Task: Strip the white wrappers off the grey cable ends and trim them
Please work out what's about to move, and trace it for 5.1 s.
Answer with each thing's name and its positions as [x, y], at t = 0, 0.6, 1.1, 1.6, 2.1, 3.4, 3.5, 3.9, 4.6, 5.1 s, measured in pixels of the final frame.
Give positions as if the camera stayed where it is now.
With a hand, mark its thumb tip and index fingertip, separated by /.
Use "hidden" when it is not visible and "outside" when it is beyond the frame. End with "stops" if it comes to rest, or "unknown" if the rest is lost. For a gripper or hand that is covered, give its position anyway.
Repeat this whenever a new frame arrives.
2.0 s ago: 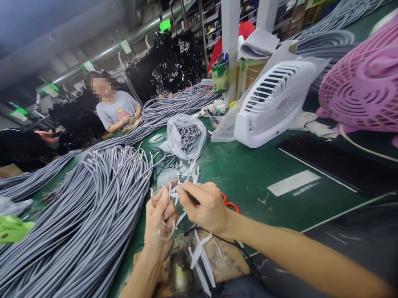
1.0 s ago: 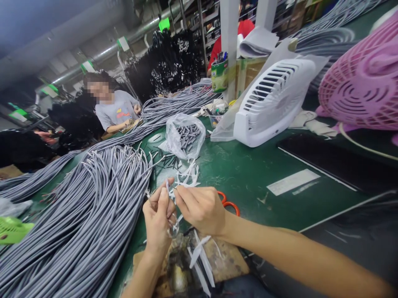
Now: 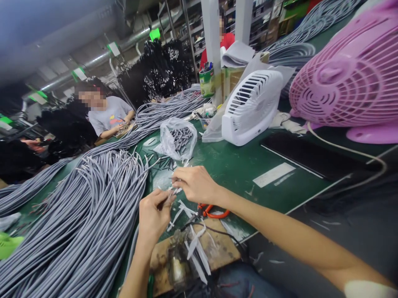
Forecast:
orange-handled scissors: [209, 211] [209, 211] [209, 211] [209, 211] [209, 211] [203, 187] [196, 180] [179, 197] [170, 184] [171, 180]
grey cable: [167, 195] [163, 192] [159, 189] [159, 191] [154, 194] [153, 198] [150, 200] [151, 204] [157, 193] [155, 191]
thin dark pick tool: hidden hidden hidden hidden [181, 173] hidden hidden [196, 169] stops
left hand: [174, 195]/[178, 197] [169, 191]/[173, 195] [162, 190]/[166, 192] [162, 189]/[167, 188] [157, 191]/[161, 186] [160, 197]/[158, 194] [156, 198]/[153, 200] [155, 206]/[159, 216] [165, 193]/[161, 177] [155, 187]/[157, 187]
right hand: [176, 182]/[176, 185] [170, 185]/[170, 191] [166, 185]/[173, 193] [167, 178]/[174, 188] [168, 174]/[176, 185] [204, 190]/[202, 190] [194, 185]/[196, 187] [171, 207]/[182, 200] [160, 190]/[165, 185] [161, 187]/[165, 184]

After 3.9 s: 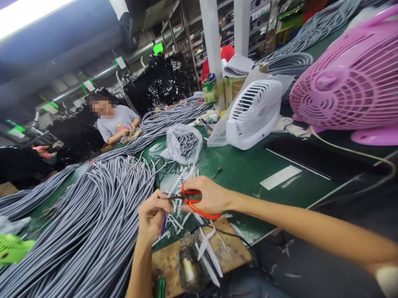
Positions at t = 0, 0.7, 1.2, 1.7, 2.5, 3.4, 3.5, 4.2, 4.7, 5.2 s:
orange-handled scissors: [189, 199] [183, 184] [182, 181] [185, 178] [189, 177] [183, 196] [183, 198] [188, 196] [192, 180] [192, 175]
grey cable: [164, 204] [169, 194] [166, 193] [172, 193] [169, 198] [161, 197] [159, 198] [164, 198] [167, 202] [165, 199]
left hand: [168, 206]/[172, 215] [176, 194]/[171, 180] [167, 188]/[168, 189] [180, 193]/[173, 193] [169, 188]/[169, 194] [164, 195]/[163, 202] [163, 195]/[162, 204] [165, 194]/[160, 191] [165, 192]/[166, 201] [163, 189]/[163, 198]
right hand: [182, 208]/[192, 202] [172, 191]/[176, 186] [173, 188]/[176, 185] [173, 184]/[181, 181] [173, 188]/[184, 184] [175, 203]/[188, 203] [177, 204]/[188, 205] [177, 196]/[194, 203] [174, 192]/[181, 189] [182, 180]/[189, 182]

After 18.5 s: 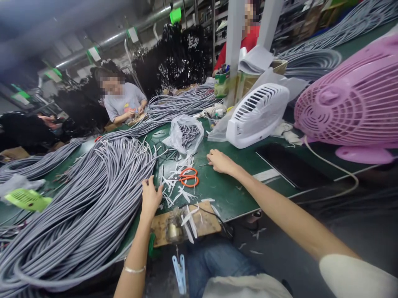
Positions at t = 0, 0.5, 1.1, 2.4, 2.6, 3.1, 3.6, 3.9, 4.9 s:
grey cable: [153, 182] [169, 170] [179, 169] hidden hidden [146, 206] [175, 188] [180, 180] [182, 181]
large bundle of grey cables: [90, 203] [90, 203] [90, 203] [90, 203] [90, 203] [90, 203] [90, 203] [106, 197] [87, 207]
thin dark pick tool: hidden hidden [192, 159] [202, 157] [199, 159] [188, 172] [191, 179] [195, 174] [196, 173]
left hand: [160, 184]/[154, 176] [173, 165]/[171, 168] [184, 169]/[184, 169] [86, 181]/[87, 177] [129, 187]/[129, 186] [138, 220]/[138, 223] [124, 260]/[120, 257] [1, 274]/outside [88, 258]/[85, 245]
right hand: [211, 163]/[208, 163] [178, 163]/[180, 169] [181, 155]/[182, 160] [183, 158]/[187, 162] [182, 161]/[187, 164] [176, 173]/[177, 180] [168, 179]/[169, 183] [173, 175]/[175, 179] [175, 176]/[178, 184]

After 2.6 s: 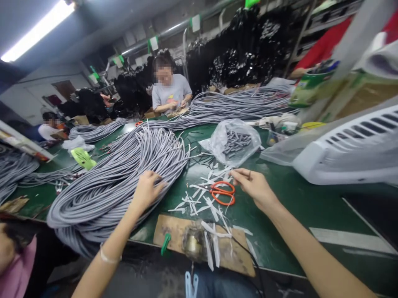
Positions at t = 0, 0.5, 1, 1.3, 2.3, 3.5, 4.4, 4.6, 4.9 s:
grey cable: hidden [170, 201] [211, 199] [220, 193] [220, 194] [234, 171] [224, 170] stops
large bundle of grey cables: [121, 178] [121, 178] [121, 178] [135, 175] [119, 178] [136, 166] stops
thin dark pick tool: [247, 175] [228, 183] [226, 198] [236, 194] [240, 193] [290, 163] [256, 177] [253, 179] [252, 179]
left hand: [158, 175]/[158, 174] [160, 212]/[159, 214] [141, 244]/[138, 238] [60, 204]/[43, 209] [112, 222]/[112, 209] [237, 175]/[239, 172] [229, 170]/[230, 167] [229, 171]/[230, 167] [229, 172]/[231, 171]
right hand: [227, 171]/[229, 176] [213, 181]/[211, 189] [207, 187]/[203, 190] [214, 185]/[211, 187] [215, 186]/[213, 194] [252, 155]/[249, 165] [243, 167]/[237, 173] [239, 170]/[236, 177] [236, 170]/[235, 182]

